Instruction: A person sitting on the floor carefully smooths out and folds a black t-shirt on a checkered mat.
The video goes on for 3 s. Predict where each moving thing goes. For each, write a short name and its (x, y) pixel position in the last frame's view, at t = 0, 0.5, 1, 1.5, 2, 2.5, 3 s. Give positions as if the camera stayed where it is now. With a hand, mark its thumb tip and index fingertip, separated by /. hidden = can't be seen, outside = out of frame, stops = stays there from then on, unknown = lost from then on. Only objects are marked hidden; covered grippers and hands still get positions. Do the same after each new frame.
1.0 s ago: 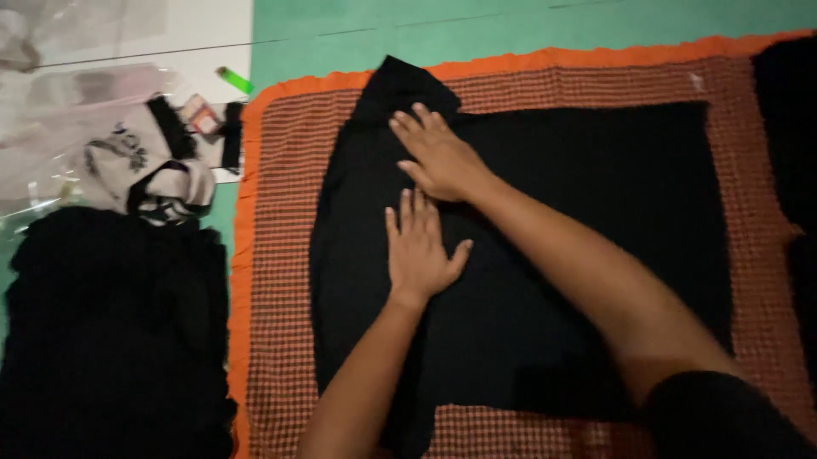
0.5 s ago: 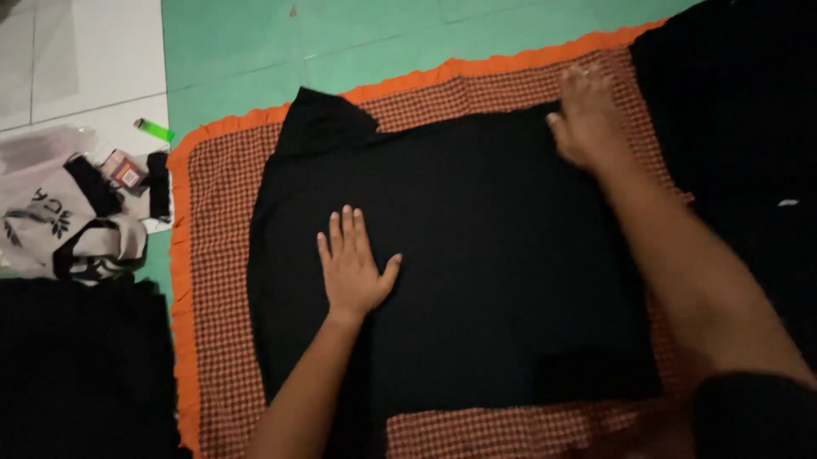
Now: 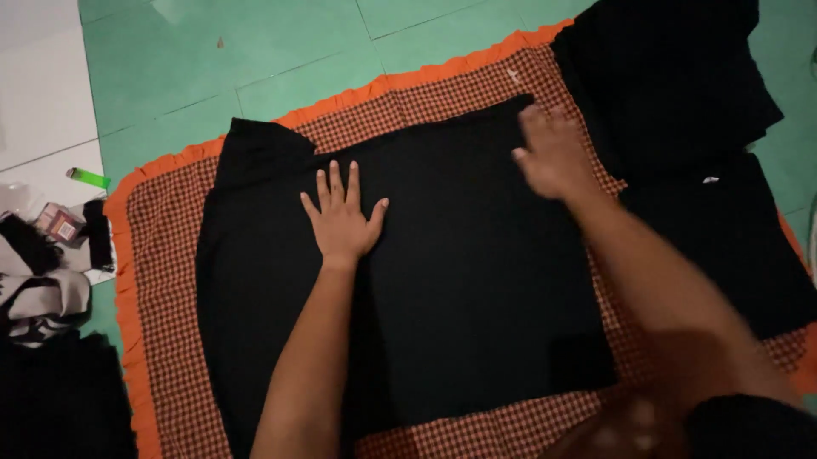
left hand: (386, 202)/(354, 166) (394, 202)/(357, 164) (393, 203)/(357, 164) (390, 215)/(369, 180) (419, 358)/(394, 308) (403, 455)/(387, 387) outside/(326, 448)
right hand: (514, 153)/(525, 113) (437, 166)/(441, 123) (447, 245)/(455, 194) (483, 269)/(488, 214) (586, 309)/(605, 248) (558, 355)/(585, 300) (512, 388)/(521, 370)

